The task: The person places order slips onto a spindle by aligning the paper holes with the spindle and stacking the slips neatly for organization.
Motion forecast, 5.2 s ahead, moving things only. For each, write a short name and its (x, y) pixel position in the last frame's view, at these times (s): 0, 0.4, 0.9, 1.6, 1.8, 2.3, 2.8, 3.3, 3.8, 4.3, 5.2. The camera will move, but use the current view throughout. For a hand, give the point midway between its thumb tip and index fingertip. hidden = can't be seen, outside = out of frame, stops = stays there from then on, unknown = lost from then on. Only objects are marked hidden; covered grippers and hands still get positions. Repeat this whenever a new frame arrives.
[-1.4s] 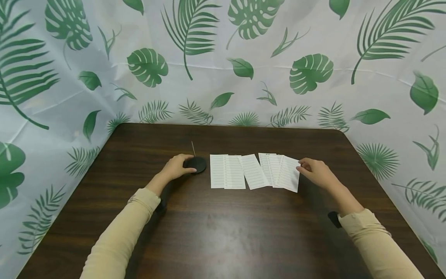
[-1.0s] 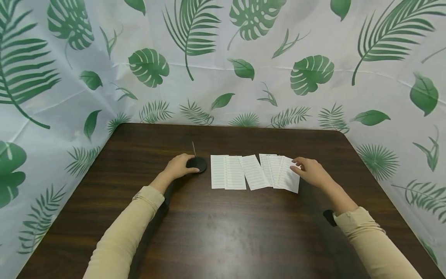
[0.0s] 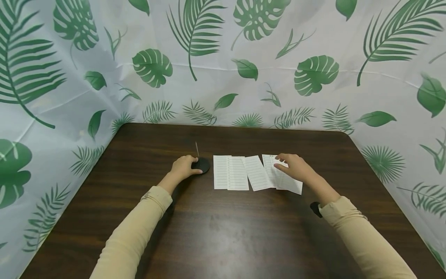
white lined order slip: (258, 173) (258, 173) (258, 173) (259, 173) (259, 173) (256, 175) (254, 171) (251, 167) (250, 163) (250, 159) (242, 155)
right hand: (282, 163) (273, 164) (266, 166) (262, 170) (262, 171) (261, 171) (260, 172) (262, 165) (268, 162) (265, 163) (258, 161)

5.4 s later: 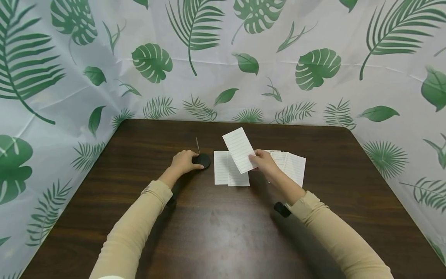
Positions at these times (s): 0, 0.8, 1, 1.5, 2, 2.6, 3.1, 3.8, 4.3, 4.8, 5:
white lined order slip: (240, 150) (230, 150) (229, 150) (222, 151) (216, 149) (209, 150) (208, 147) (208, 149) stops
left hand: (209, 160) (209, 152) (212, 148) (216, 140) (212, 137) (205, 134) (205, 132) (204, 134) stops
right hand: (256, 156) (246, 156) (244, 157) (238, 157) (232, 158) (225, 160) (223, 157) (223, 158) stops

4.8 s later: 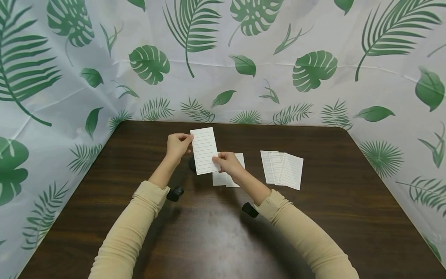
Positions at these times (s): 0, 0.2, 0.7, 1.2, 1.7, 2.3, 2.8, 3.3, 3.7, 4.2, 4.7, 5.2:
white lined order slip: (205, 150) (204, 151) (204, 155) (204, 162) (205, 169) stops
white lined order slip: (233, 181) (233, 181) (233, 181) (233, 181) (233, 181) (233, 181) (233, 181) (233, 181) (233, 181) (233, 181) (237, 168) (240, 167)
left hand: (201, 137) (201, 137) (201, 142) (201, 148) (202, 155) stops
right hand: (220, 161) (221, 162) (221, 165) (222, 174) (223, 180) (225, 184) (225, 186) (230, 180) (236, 177) (242, 172) (247, 165) (248, 168)

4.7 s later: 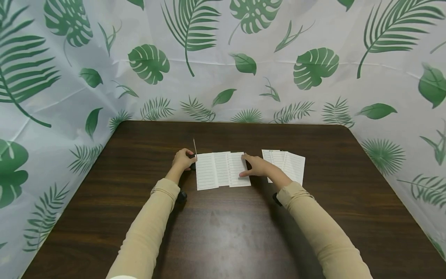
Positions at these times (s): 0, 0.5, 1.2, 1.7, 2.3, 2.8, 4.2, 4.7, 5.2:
white lined order slip: (238, 169) (240, 168) (238, 168) (235, 162) (237, 162) (237, 159) (228, 161) (225, 162) (217, 158)
left hand: (202, 157) (203, 157) (203, 157) (202, 157) (203, 156) (203, 156) (213, 151) (218, 147) (213, 141)
right hand: (248, 164) (249, 167) (249, 167) (249, 161) (252, 164) (252, 159) (247, 160) (243, 163) (236, 166)

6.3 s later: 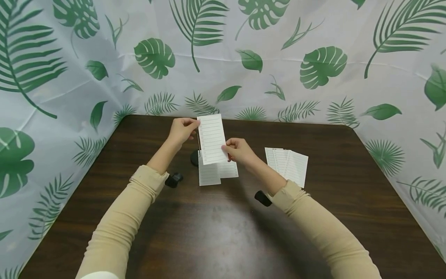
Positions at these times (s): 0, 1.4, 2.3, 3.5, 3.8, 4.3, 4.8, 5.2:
white lined order slip: (213, 139) (209, 145) (208, 149) (208, 164) stops
left hand: (208, 123) (205, 132) (204, 135) (205, 152) stops
right hand: (230, 148) (226, 154) (225, 159) (225, 174) (225, 176) (226, 177) (227, 176) (233, 174)

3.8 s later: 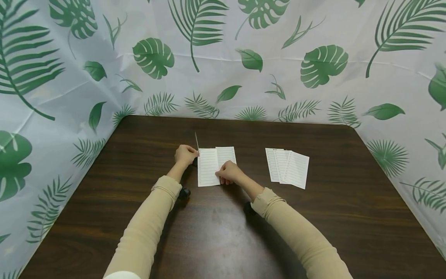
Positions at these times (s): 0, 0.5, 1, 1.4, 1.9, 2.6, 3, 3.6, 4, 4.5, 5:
white lined order slip: (226, 157) (226, 157) (226, 157) (226, 157) (226, 157) (229, 164) (230, 164) (235, 162) (234, 155) (234, 152) (235, 145)
left hand: (206, 153) (205, 154) (204, 151) (204, 152) (204, 153) (204, 152) (204, 153) (204, 153) (204, 153) (203, 151) (195, 148)
right hand: (225, 177) (226, 178) (227, 177) (233, 175) (246, 167) (240, 166) (242, 166) (253, 159) (253, 153) (253, 151) (253, 146)

